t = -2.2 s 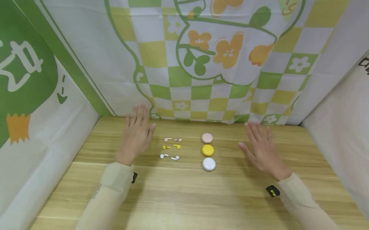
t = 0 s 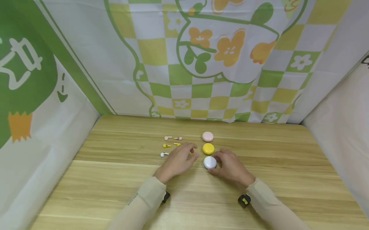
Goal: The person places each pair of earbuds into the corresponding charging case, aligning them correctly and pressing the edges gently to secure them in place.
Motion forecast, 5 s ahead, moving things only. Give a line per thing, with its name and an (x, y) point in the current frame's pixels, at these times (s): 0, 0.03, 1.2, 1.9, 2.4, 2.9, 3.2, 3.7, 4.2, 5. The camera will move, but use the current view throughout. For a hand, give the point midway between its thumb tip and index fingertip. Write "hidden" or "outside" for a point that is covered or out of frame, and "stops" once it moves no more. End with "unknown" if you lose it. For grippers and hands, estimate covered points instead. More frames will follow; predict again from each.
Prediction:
white round charging case: (210, 162) (210, 162) (209, 153) (209, 147) stops
left hand: (193, 150) (193, 150) (200, 153) (200, 148) (201, 149) (203, 145) (203, 146) (203, 144) (202, 142) (195, 137)
right hand: (204, 163) (204, 162) (206, 153) stops

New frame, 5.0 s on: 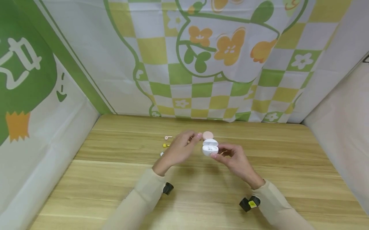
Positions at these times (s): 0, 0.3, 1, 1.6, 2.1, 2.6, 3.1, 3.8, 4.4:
white earbud: (162, 154) (162, 154) (162, 154) (164, 154) (164, 151) (173, 144) (182, 140) (198, 140) (204, 143)
left hand: (195, 137) (179, 135) (160, 150) (159, 154) (159, 151) (169, 144) (178, 140) (194, 141) (199, 142)

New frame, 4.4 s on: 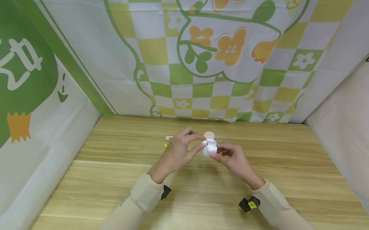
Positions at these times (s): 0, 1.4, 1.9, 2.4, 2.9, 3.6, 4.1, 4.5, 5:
white earbud: hidden hidden hidden (179, 155) (178, 155) (178, 155) (187, 147) (191, 140) (197, 138)
left hand: (200, 142) (193, 142) (179, 149) (176, 155) (176, 156) (175, 156) (184, 148) (187, 142) (192, 139)

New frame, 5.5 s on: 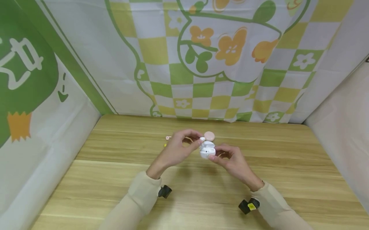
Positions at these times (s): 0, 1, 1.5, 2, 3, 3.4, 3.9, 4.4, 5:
white earbud: (202, 139) (210, 145) (210, 146) hidden hidden hidden hidden hidden hidden
left hand: (198, 140) (206, 146) (205, 146) (204, 143) (198, 143) (198, 144) (200, 147) (201, 148) (201, 151)

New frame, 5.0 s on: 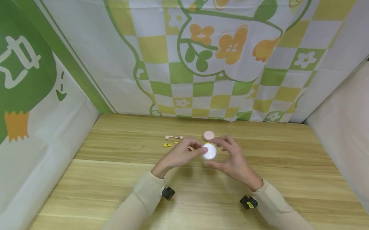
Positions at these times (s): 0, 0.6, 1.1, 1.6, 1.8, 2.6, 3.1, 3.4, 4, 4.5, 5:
white round charging case: (209, 151) (216, 150) (232, 139) (238, 138) stops
left hand: (201, 151) (197, 147) (183, 140) (180, 141) (180, 141) (179, 140) (181, 141) (184, 142) (190, 145) (194, 146) (197, 147)
right hand: (202, 153) (209, 151) (225, 140) (230, 138) (230, 138) (224, 137) (208, 146) (204, 149) (203, 149) stops

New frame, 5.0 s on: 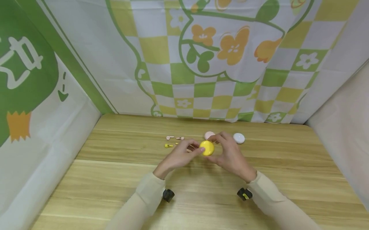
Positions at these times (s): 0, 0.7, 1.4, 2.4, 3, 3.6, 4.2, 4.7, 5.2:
left hand: (198, 148) (199, 145) (199, 144) (199, 142) (189, 135) (171, 137) (164, 144) stops

